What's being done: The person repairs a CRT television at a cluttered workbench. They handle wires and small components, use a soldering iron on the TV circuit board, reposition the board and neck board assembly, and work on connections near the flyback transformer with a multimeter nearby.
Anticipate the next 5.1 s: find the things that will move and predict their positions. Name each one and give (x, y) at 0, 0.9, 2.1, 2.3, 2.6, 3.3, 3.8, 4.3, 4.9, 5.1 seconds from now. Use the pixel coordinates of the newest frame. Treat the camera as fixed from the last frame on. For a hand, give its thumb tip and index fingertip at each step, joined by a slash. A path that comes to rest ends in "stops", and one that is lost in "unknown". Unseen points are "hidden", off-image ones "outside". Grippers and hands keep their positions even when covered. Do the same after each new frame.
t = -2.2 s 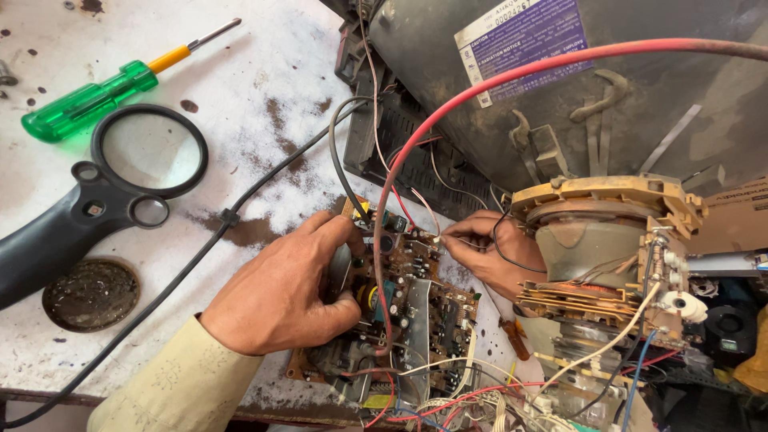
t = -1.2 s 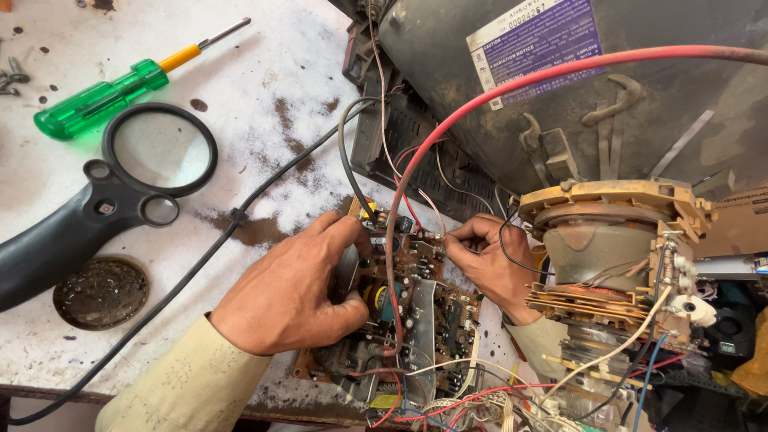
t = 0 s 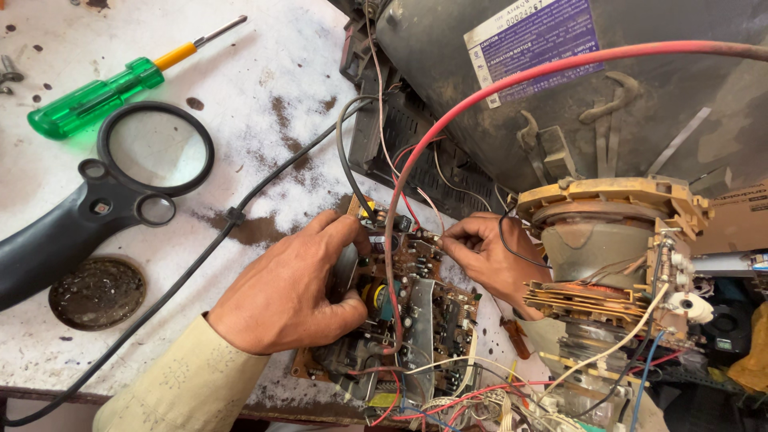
thin wire with small white connector: (439, 240) (437, 238) (462, 239) (454, 232) (445, 235) (443, 237) stops
right hand: (445, 240)/(448, 239) (445, 241)/(449, 246) (470, 236)/(463, 236) (462, 236)/(460, 236) (452, 240)/(455, 240) (445, 240)/(448, 238) (443, 241)/(447, 239) (442, 240)/(444, 238) (441, 240)/(441, 232) (442, 238)/(442, 231)

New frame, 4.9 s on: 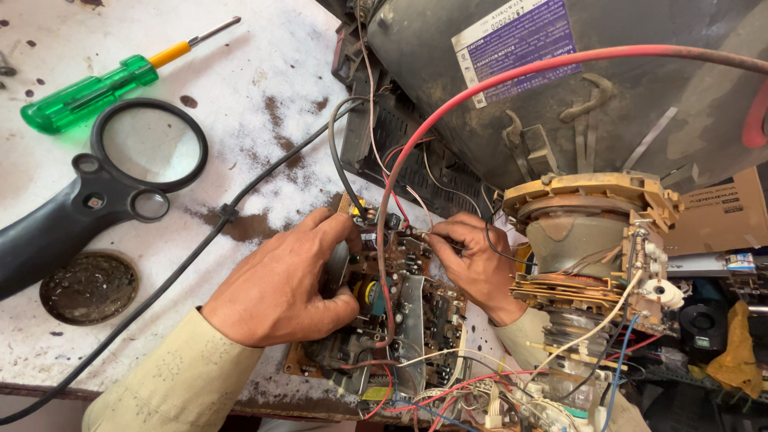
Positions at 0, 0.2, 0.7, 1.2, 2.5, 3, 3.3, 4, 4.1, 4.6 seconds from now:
brown TV main circuit board: (382, 307) (382, 307) (382, 307) (381, 308) (407, 330) (407, 330) (407, 330) (407, 330) (407, 330) (399, 321)
thin wire with small white connector: (427, 234) (428, 234) (430, 234) (426, 235) (504, 286) (523, 310) (527, 331) (499, 387) (514, 344) (462, 228)
left hand: (348, 298)/(349, 237) (348, 299)/(349, 238) (349, 299)/(350, 237) (347, 299)/(345, 241) (501, 292)/(505, 275) (507, 299)/(510, 300) (513, 332)/(515, 324) outside/(472, 428) outside (370, 401)/(337, 298)
right hand: (431, 239)/(431, 231) (431, 237)/(431, 230) (432, 237)/(433, 234) (432, 238)/(432, 233) (515, 291)/(512, 286) (535, 305)/(533, 307) (538, 329)/(547, 317) (508, 391)/(508, 380) (515, 352)/(516, 338) (468, 234)/(465, 229)

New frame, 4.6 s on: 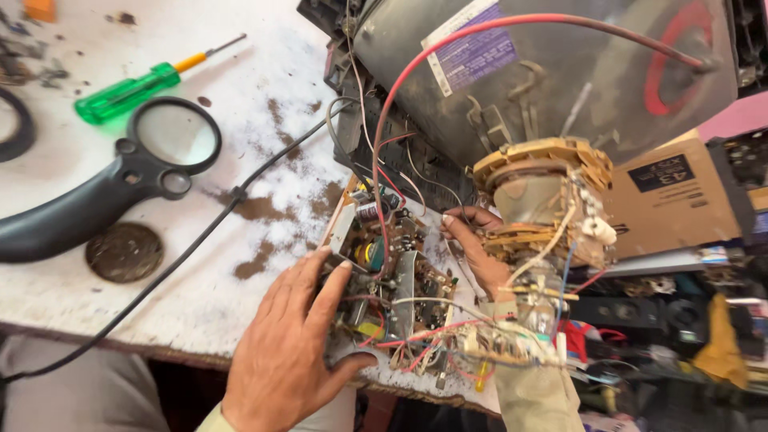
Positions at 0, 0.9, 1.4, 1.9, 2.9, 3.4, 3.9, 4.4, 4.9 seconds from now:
thin wire with small white connector: (445, 218) (422, 226) (422, 225) (436, 226) (427, 225) (425, 225) stops
left hand: (367, 358)/(336, 262) (346, 350)/(328, 278) stops
right hand: (451, 223)/(449, 219) (422, 231)/(423, 225) (427, 231)/(424, 224) (448, 225)/(442, 214) (433, 226)/(425, 222) (432, 227)/(424, 222) (429, 228)/(422, 224) stops

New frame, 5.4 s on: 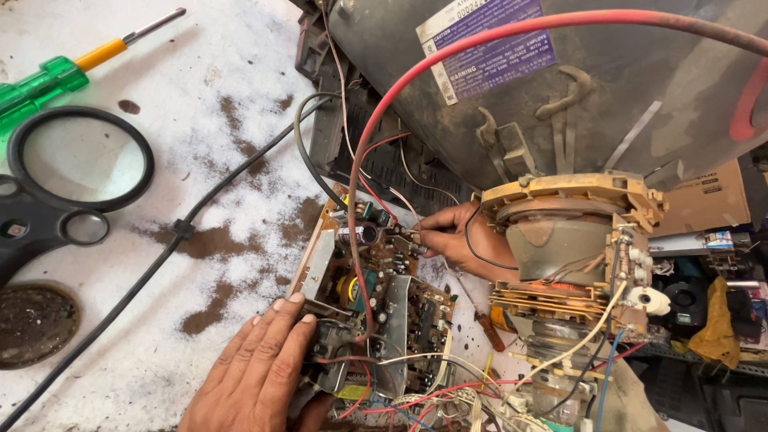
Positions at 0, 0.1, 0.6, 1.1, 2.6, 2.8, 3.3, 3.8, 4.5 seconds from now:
brown TV main circuit board: (372, 304) (373, 303) (373, 304) (375, 310) (374, 311) (373, 312) (380, 321) (394, 335) (382, 322)

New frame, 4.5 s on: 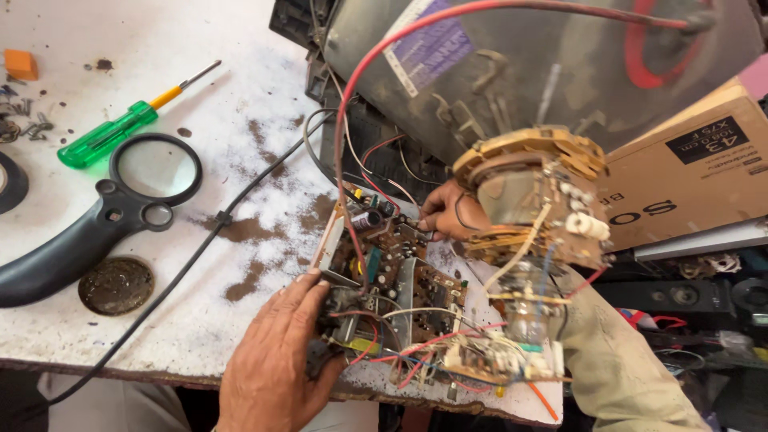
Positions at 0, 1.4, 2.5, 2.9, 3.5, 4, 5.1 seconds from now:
brown TV main circuit board: (388, 292) (383, 286) (394, 290) (411, 314) (387, 286) (400, 312) (399, 328)
thin wire with small white connector: (421, 223) (425, 227) hidden hidden (452, 251) (452, 255) hidden
left hand: (339, 361)/(318, 281) (339, 363)/(318, 286) (332, 349)/(329, 267) (392, 367)/(351, 290) (333, 277)/(360, 192) (347, 351)/(336, 273) (351, 364)/(333, 286)
right hand: (419, 226)/(419, 220) (422, 227)/(419, 226) (465, 225)/(449, 216) (449, 223)/(433, 212) (459, 253)/(453, 250) (461, 256)/(455, 249) (453, 255)/(448, 249)

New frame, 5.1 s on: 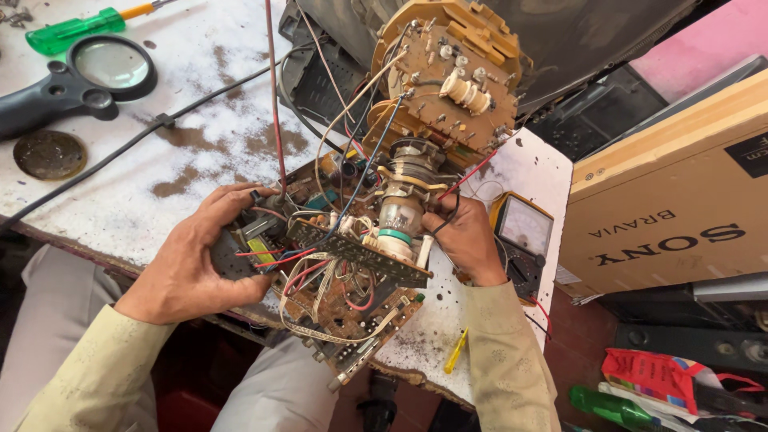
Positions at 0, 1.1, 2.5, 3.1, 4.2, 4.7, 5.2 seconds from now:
right hand: (423, 218)/(419, 212) (422, 218)/(419, 208) (406, 241)/(407, 223) (406, 229)/(404, 204) (412, 219)/(409, 190) (409, 218)/(404, 184) (411, 214)/(402, 186)

